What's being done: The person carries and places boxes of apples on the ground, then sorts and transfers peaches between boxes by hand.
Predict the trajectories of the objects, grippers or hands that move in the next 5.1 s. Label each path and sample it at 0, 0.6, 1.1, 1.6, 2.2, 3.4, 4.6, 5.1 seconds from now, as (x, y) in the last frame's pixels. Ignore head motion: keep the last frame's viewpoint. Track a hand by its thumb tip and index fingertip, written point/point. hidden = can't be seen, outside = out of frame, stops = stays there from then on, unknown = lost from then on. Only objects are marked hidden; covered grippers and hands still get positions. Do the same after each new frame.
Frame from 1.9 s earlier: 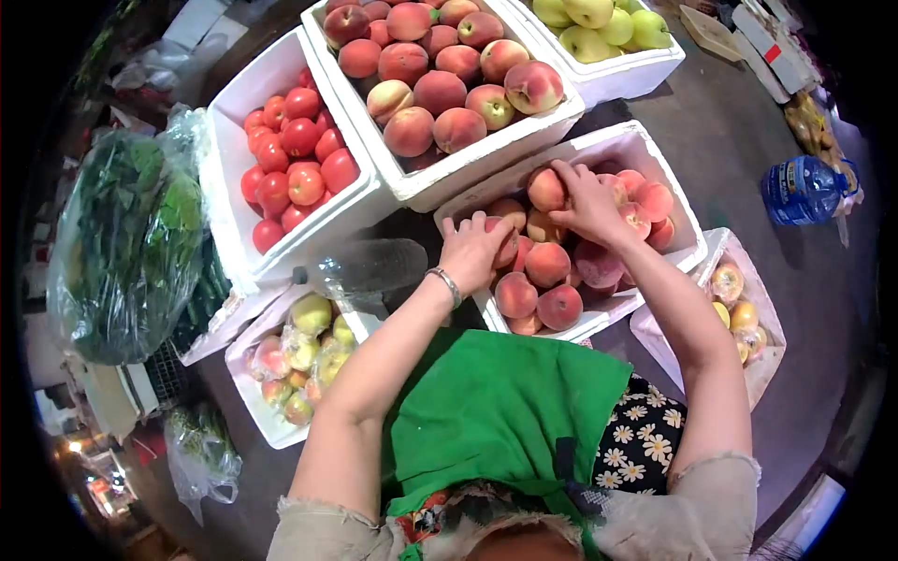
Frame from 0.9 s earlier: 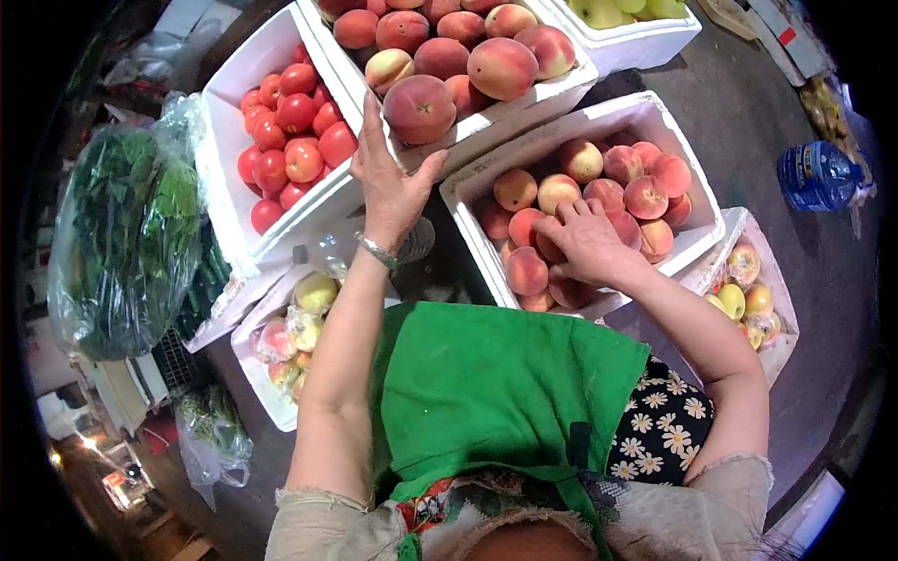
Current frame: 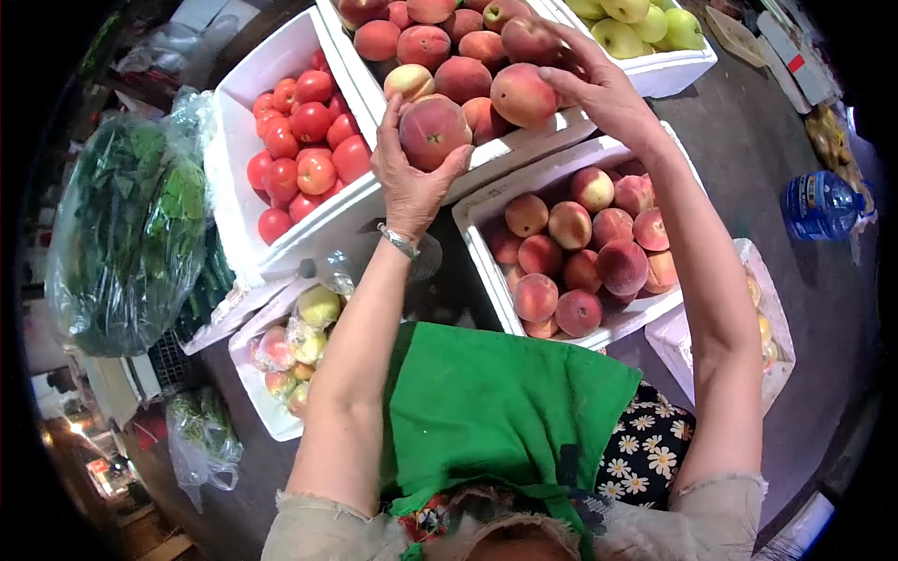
red peach: (530, 41) (501, 55) stops
dark fuzzy peach: (622, 266) (615, 266) (433, 49) (412, 65) (419, 70) stops
pink-orange peach: (679, 207) (679, 207) hidden hidden (680, 209) (476, 10) (499, 8) (499, 8)
pale pink peach: hidden hidden hidden hidden hidden hidden (654, 181) (648, 146)
left hand: (468, 150)/(398, 94) (481, 155)/(404, 107) (470, 156)/(410, 109) (469, 157)/(410, 110) (478, 161)/(411, 107) (395, 120)/(390, 95) stops
right hand: (542, 73)/(542, 18) (623, 289)/(608, 246) (427, 76)/(426, 18) (418, 56)/(424, 24) (668, 222)/(681, 186) (476, 30)/outside (578, 33)/(585, 16) (652, 224)/(650, 175)

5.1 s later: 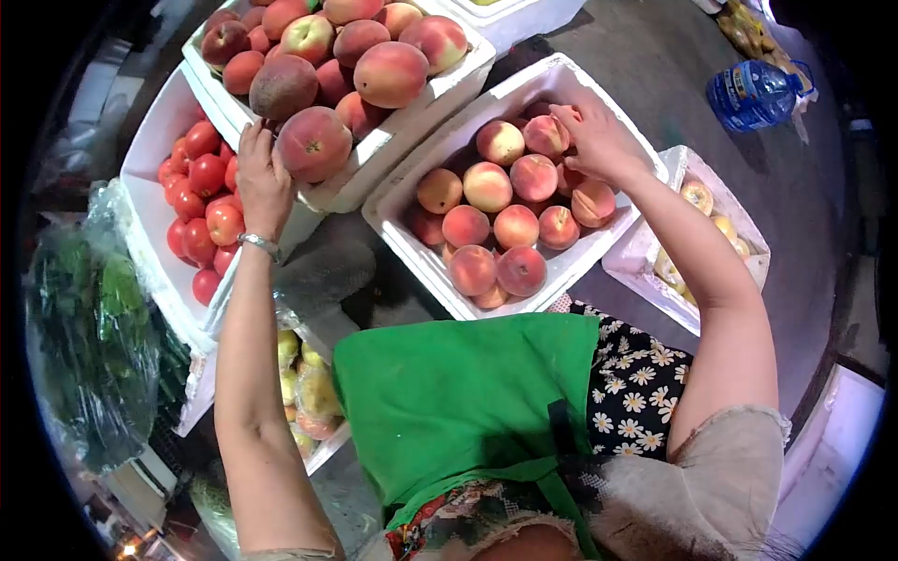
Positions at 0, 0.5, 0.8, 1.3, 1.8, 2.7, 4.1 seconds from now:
pale pink peach: (536, 80) (521, 51) outside outside stops
red and cream peach: (546, 135) (546, 135) (546, 135) (546, 135) (550, 130) hidden (247, 71)
yellow blushed peach: (487, 185) (487, 185) (487, 185) (487, 185) (487, 185) (487, 185) (328, 5)
left hand: (273, 146)/(269, 126) (274, 148)/(270, 130) (274, 147)/(272, 132) (276, 147)/(274, 134) (276, 146)/(272, 127) (272, 142)/(233, 107) (271, 145)/(242, 106)
right hand: (572, 159)/(555, 110) (524, 65)/(519, 42) outside (564, 135)/(543, 103) (558, 145)/(555, 102) (293, 13)/outside (320, 15)/outside

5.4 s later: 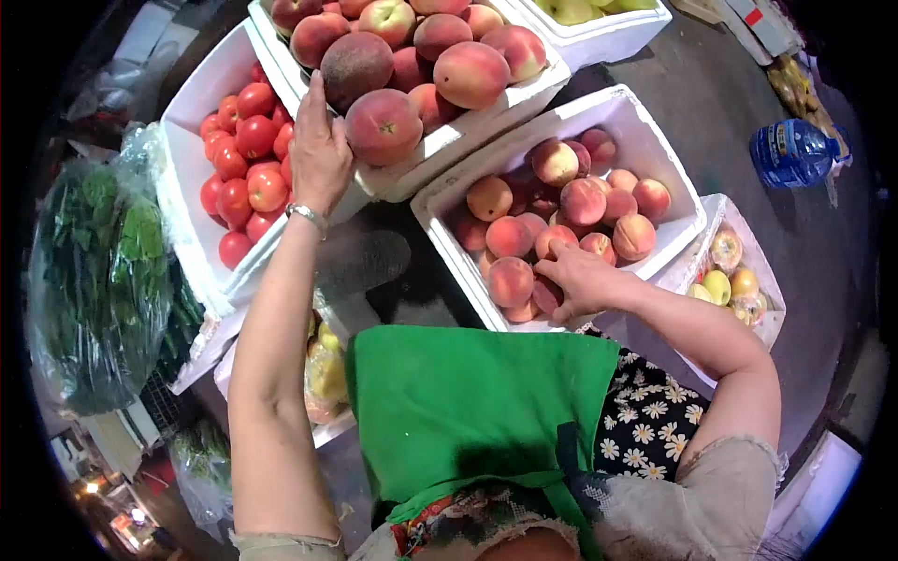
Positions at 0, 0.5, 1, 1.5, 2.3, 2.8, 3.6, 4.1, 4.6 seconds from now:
deep pink peach: (550, 292) outside hidden hidden hidden hidden hidden hidden hidden
fuzzy red peach: (582, 201) (582, 201) (582, 201) (578, 200) (395, 10) (405, 52) stops
red and yellow peach: (554, 161) (554, 161) (554, 161) (554, 161) (554, 161) (553, 162) (532, 183) outside hidden
right hand: (559, 313)/(538, 270) outside outside (583, 220)/(582, 173) (418, 21)/outside (565, 161)/(572, 128) (527, 188)/(538, 157) (491, 19)/outside (592, 107)/(589, 87)

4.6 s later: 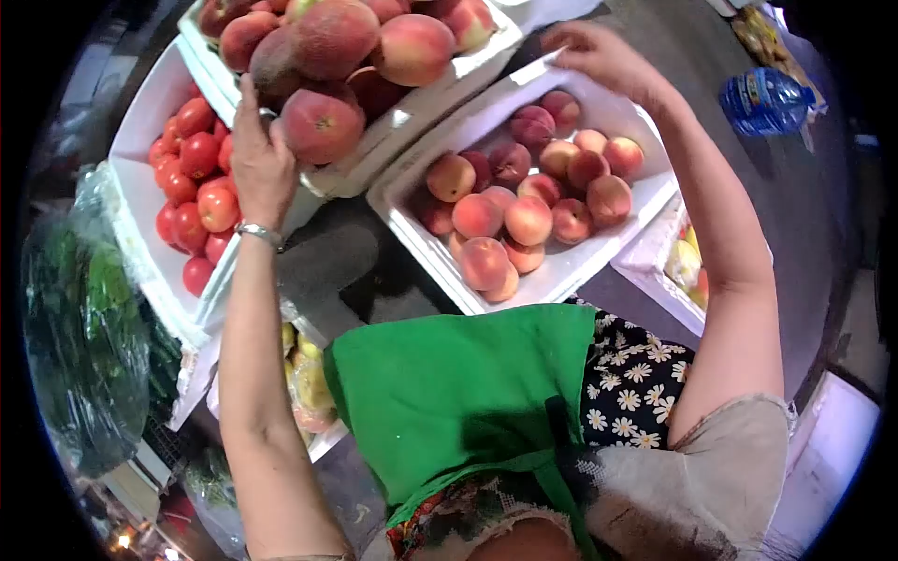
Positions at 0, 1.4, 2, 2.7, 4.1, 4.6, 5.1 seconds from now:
right hand: (550, 67)/(544, 46) (515, 59)/(511, 50) (569, 191)/(559, 151) outside outside (588, 173)/(583, 144) (559, 174)/(572, 144)

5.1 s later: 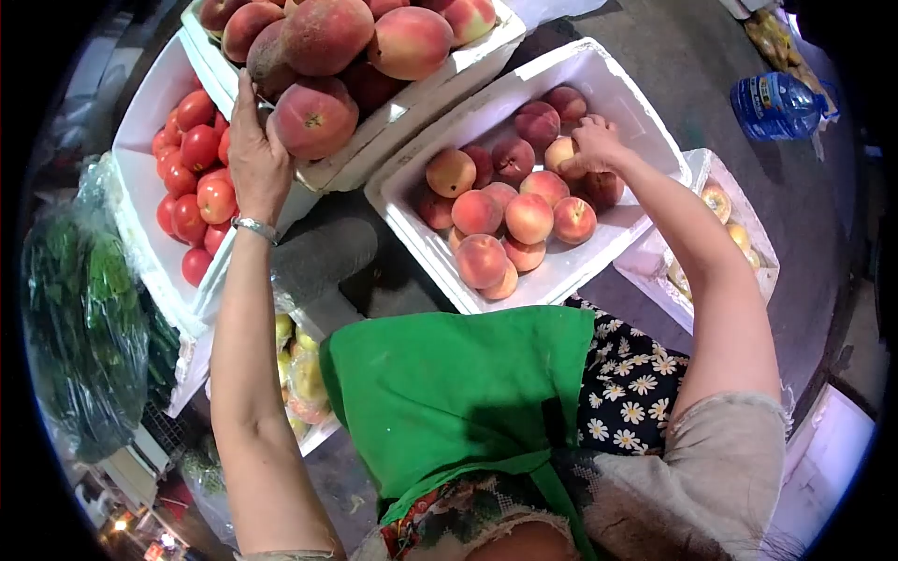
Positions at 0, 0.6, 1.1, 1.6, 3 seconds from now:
yellow and pink peach: (563, 154) outside outside hidden hidden
right hand: (564, 172)/(579, 141) outside outside (557, 230)/(551, 186) (507, 257)/(489, 192)

